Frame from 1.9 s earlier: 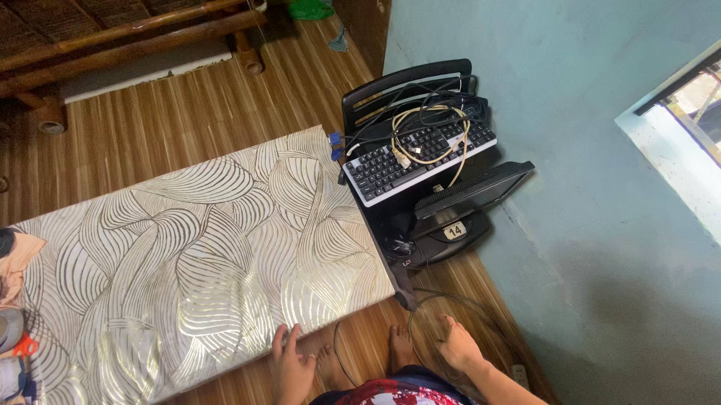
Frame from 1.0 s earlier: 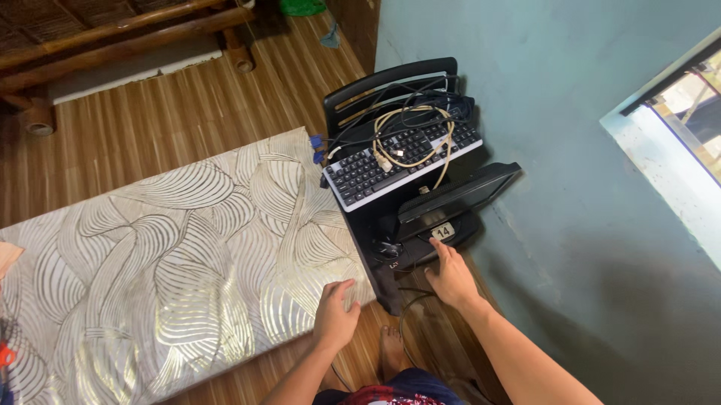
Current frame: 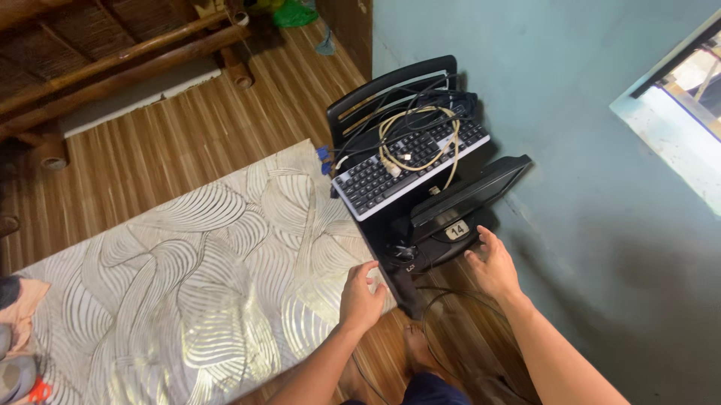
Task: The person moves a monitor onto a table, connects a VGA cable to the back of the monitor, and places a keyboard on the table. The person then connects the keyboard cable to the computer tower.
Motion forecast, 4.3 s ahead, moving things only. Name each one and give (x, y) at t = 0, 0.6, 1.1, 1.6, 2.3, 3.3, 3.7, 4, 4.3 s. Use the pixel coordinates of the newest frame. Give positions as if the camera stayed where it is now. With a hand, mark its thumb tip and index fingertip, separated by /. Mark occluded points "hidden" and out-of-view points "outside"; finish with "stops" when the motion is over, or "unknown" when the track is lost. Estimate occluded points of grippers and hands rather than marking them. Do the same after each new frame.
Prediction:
black AOC monitor: (467, 201) (467, 201) (461, 195) (459, 197) (462, 201) (470, 243) (342, 283) (243, 303) (204, 307)
left hand: (383, 285)/(376, 263) (434, 242)/(406, 217) (433, 227)/(405, 208) (432, 229)/(411, 204) (436, 226)/(423, 202) (419, 274)/(407, 228) (271, 334)/(258, 283) (184, 355)/(160, 308) (152, 360)/(128, 318)
right hand: (467, 254)/(481, 226) (509, 192)/(523, 172) (503, 174)/(523, 158) (489, 193)/(470, 165) (493, 202)/(481, 176) (528, 252)/(521, 199) (404, 285)/(397, 223) (304, 293)/(286, 242) (262, 290)/(241, 248)

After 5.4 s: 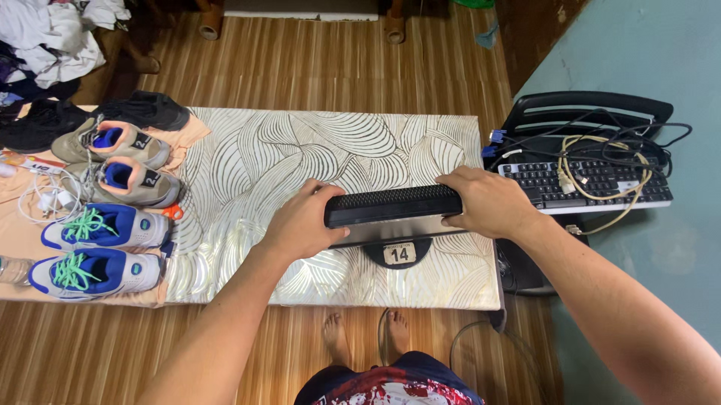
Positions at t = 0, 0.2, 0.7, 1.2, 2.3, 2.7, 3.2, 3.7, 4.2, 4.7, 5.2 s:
black AOC monitor: (394, 214) (405, 212) (401, 205) (385, 194) (375, 189) (379, 186) (398, 173) (406, 150) (403, 144) stops
left hand: (346, 234)/(341, 193) (357, 245)/(357, 186) (348, 190)/(373, 163) (351, 147)/(391, 145) (439, 262)/(359, 210) (432, 260)/(361, 209) (397, 257)/(369, 184) (344, 190)/(380, 133) (332, 163)/(385, 119) (359, 159)/(355, 107) (359, 147)/(356, 100)
right hand: (447, 224)/(442, 180) (460, 224)/(451, 177) (449, 230)/(459, 186) (395, 244)/(432, 188) (348, 89)/(336, 102) (333, 102)/(331, 114) (399, 84)/(399, 96) (482, 88)/(473, 100) (488, 105)/(482, 115) (484, 100)/(476, 109) (481, 95)/(475, 106)

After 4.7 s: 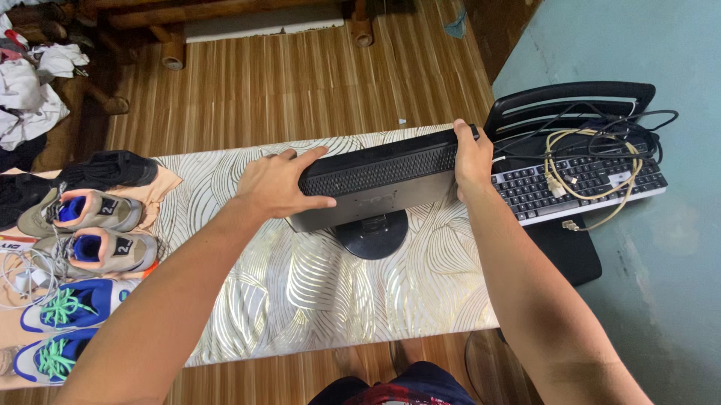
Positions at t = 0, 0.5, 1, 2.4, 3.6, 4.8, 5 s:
black AOC monitor: (377, 182) (375, 177) (380, 182) (350, 193) stops
black VGA cable with blue plugs: (581, 129) (581, 129) (581, 129) (554, 128) (579, 121) (634, 138) (668, 132)
left hand: (334, 209)/(322, 150) (333, 196)/(323, 141) (329, 208)/(322, 150) (497, 154)/(494, 146) (556, 128)/(551, 128) (632, 157)/(640, 140) (648, 154)/(663, 133)
right hand: (462, 122)/(455, 129) (457, 116)/(454, 124) (466, 136)/(465, 137) (612, 177)/(604, 171) (617, 139)/(619, 126) (686, 110)/(680, 104) (711, 96)/(709, 91)

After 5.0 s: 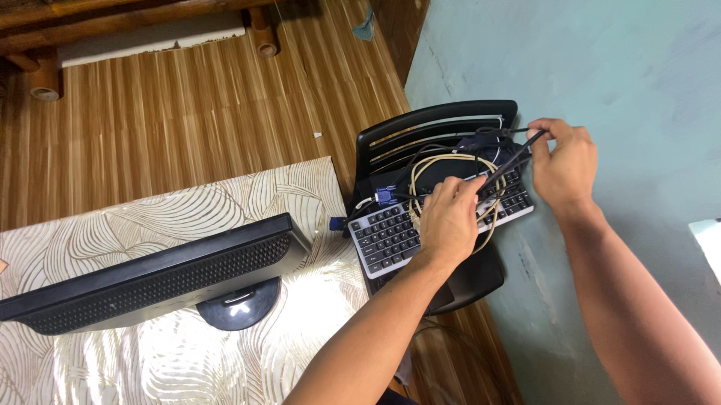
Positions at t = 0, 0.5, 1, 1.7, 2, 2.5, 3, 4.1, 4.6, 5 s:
black VGA cable with blue plugs: (501, 169) (538, 162) (447, 236) (395, 286) (391, 294) (403, 308) (430, 309) (380, 311) (367, 312) (336, 314)
left hand: (474, 201)/(484, 179) (504, 205)/(503, 192) (412, 293)/(415, 274) (314, 391)/(318, 375) (285, 366)/(285, 352) (219, 353)/(221, 346) (335, 316)/(340, 320) (349, 340)/(360, 326) (336, 339)/(349, 323) (300, 332)/(314, 321)
right hand: (533, 132)/(532, 125) (591, 110)/(597, 102) (453, 182)/(455, 172) (423, 232)/(413, 187) (478, 211)/(488, 186) (554, 246)/(549, 252) (561, 316)/(550, 298) (410, 198)/(404, 188) (402, 206)/(404, 205) (409, 205)/(410, 199)

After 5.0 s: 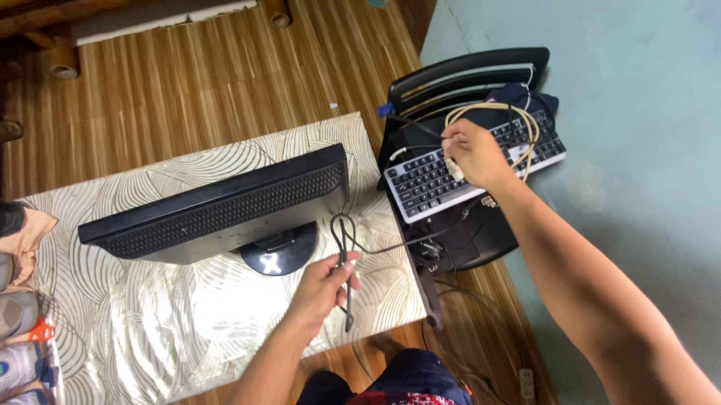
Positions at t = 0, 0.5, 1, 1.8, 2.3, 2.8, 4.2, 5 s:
black VGA cable with blue plugs: (383, 247) (357, 313) (321, 310) (328, 297) (314, 314) (301, 333) (233, 353) (268, 355)
left hand: (350, 265)/(359, 258) (309, 270)/(320, 262) (247, 287)/(263, 284) (218, 303)/(230, 293) (158, 307)/(151, 305) (257, 309)/(274, 293) (247, 295)/(253, 278) (244, 245)/(217, 161)
right hand: (445, 146)/(445, 141) (409, 284)/(407, 278) (354, 316)/(357, 308) (371, 319)/(368, 311) (415, 317)/(413, 311) (344, 359)/(341, 356) (260, 311)/(259, 290) (320, 281)/(315, 283)

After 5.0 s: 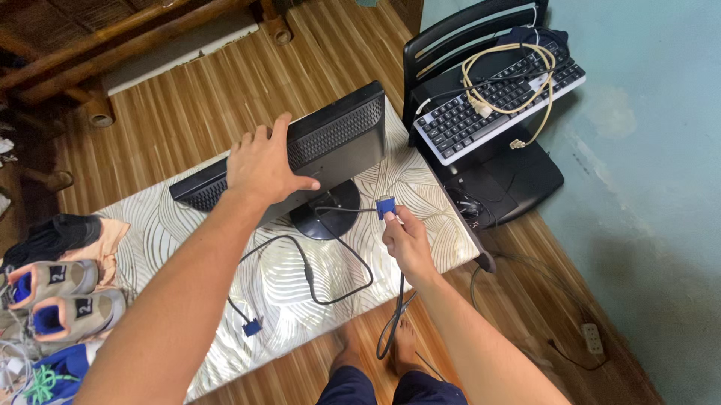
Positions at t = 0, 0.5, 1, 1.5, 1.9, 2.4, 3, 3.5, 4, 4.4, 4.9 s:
black AOC monitor: (295, 160) (289, 153) (284, 127) (293, 158) (310, 157) (319, 164) (315, 164) (315, 164) (317, 167) (310, 156) (308, 163)
black VGA cable with blue plugs: (355, 287) (335, 287) (335, 272) (369, 262) (367, 243) (367, 217) (364, 204) (363, 201) (361, 202) (378, 231) (388, 240)
left hand: (317, 187)/(281, 116) (295, 167)/(272, 128) (268, 123)/(255, 94) (273, 129)/(272, 113) (293, 122)/(300, 109) (311, 120)/(305, 114) (314, 121)/(304, 115) (313, 121)/(305, 118) (315, 121)/(306, 115) (315, 116)/(304, 99) (335, 168)/(332, 162)
right hand: (387, 214)/(382, 218) (374, 198)/(372, 207) (369, 176)/(360, 178) (379, 188)/(369, 195) (381, 183)/(373, 189) (379, 173)/(369, 183) (373, 170)/(364, 178) (374, 167)/(362, 177) (371, 164)/(362, 176) (379, 166)/(391, 176) (369, 158)/(374, 168)

